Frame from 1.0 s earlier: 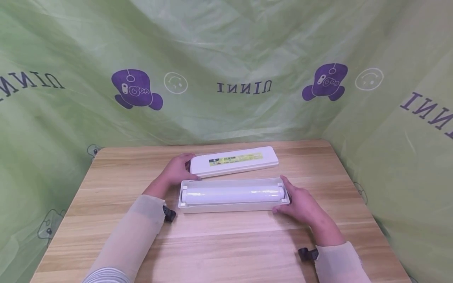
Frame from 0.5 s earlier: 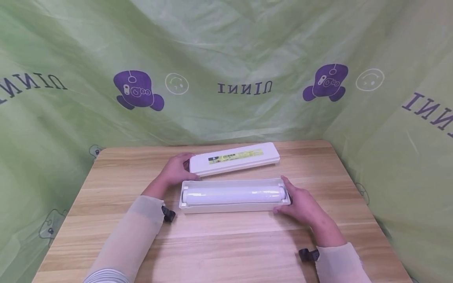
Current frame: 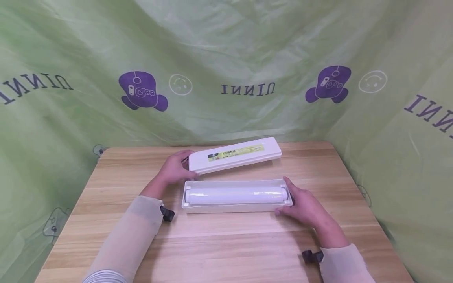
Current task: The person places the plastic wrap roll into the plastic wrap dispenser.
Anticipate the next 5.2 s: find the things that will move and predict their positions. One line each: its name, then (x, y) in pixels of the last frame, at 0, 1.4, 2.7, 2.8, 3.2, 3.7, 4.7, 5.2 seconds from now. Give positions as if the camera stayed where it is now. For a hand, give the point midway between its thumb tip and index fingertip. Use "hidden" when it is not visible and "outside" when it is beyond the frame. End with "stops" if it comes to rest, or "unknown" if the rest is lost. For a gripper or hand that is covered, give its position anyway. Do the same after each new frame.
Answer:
white dispenser lid with yellow-green label: (236, 155) (238, 160) (239, 168) (239, 168) (239, 172) (238, 175) (238, 184) (238, 186)
left hand: (196, 164) (193, 165) (192, 170) (191, 170) (190, 173) (190, 177) (190, 186) (189, 189)
right hand: (281, 194) (285, 164) (281, 168) (281, 168) (281, 173) (281, 177) (281, 185) (281, 188)

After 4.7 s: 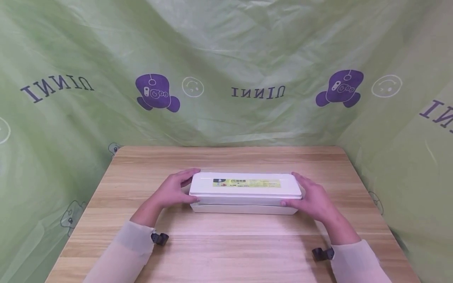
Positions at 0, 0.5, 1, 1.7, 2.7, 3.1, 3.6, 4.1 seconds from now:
left hand: (199, 185) (198, 188) (199, 191) (200, 192) (203, 196) (203, 197) (201, 192) (201, 184)
right hand: (289, 188) (289, 190) (289, 192) (287, 192) (286, 196) (287, 197) (284, 192) (282, 186)

